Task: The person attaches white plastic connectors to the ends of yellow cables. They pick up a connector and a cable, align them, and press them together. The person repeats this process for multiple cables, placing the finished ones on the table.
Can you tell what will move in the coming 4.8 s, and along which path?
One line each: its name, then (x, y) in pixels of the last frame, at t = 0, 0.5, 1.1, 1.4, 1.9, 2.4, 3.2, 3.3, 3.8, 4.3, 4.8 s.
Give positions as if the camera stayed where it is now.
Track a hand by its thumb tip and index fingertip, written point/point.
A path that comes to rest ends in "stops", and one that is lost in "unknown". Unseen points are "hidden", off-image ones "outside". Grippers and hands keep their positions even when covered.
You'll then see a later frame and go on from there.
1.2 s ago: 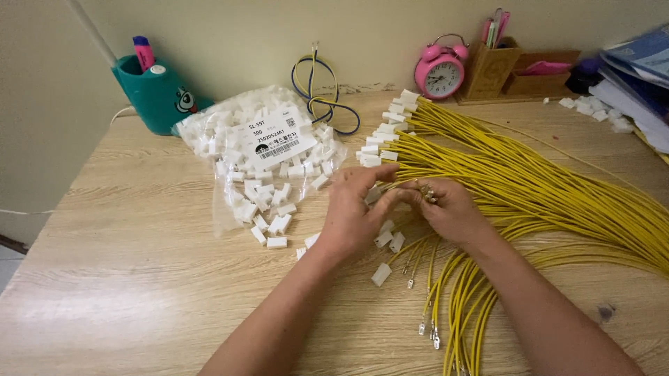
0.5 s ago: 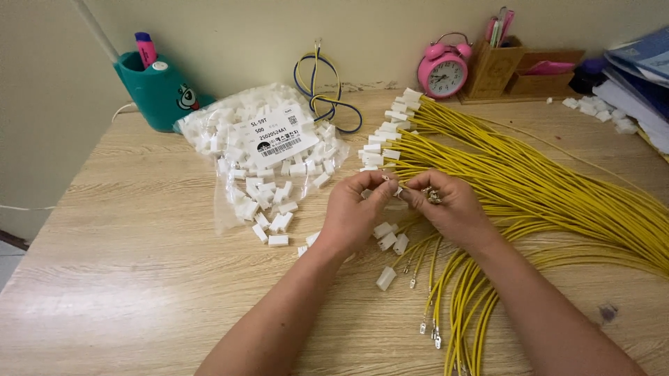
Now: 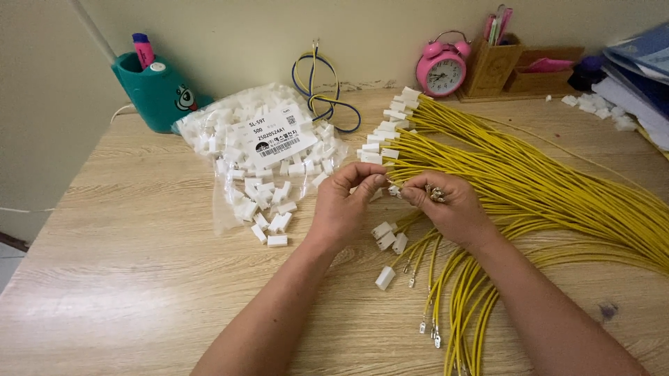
white plastic connector: (312, 240) (312, 240) (318, 205) (321, 189) (342, 176) (350, 182) (353, 180) (357, 181) (377, 192) (373, 195) (366, 189)
white plastic connector: (302, 253) (302, 253) (312, 223) (317, 209) (336, 193) (340, 199) (344, 202) (346, 205) (365, 214) stops
left hand: (384, 177)/(388, 170) (331, 182)/(331, 157) (323, 249)/(314, 232) (312, 186)/(329, 187) (331, 166)/(347, 161) (335, 171)/(351, 166) (351, 187)/(353, 167) (353, 185)/(355, 167) (371, 190)/(381, 178) (386, 202)/(384, 184) (358, 178)/(375, 175)

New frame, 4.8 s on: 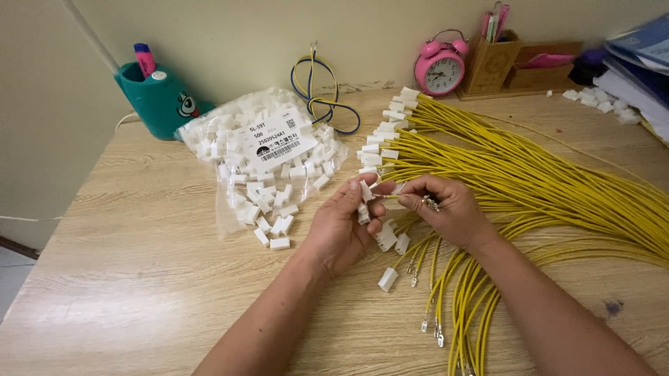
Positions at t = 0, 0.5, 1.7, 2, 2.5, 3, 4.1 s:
bunch of yellow cables with metal terminals: (430, 203) (435, 200) (433, 200) (429, 200) (430, 200) (428, 202) (436, 190)
left hand: (358, 181)/(375, 177) (351, 179)/(360, 177) (358, 182)/(364, 182) (359, 182)/(359, 180) (359, 185)/(361, 183) (372, 191)/(371, 190) (371, 188)/(366, 182)

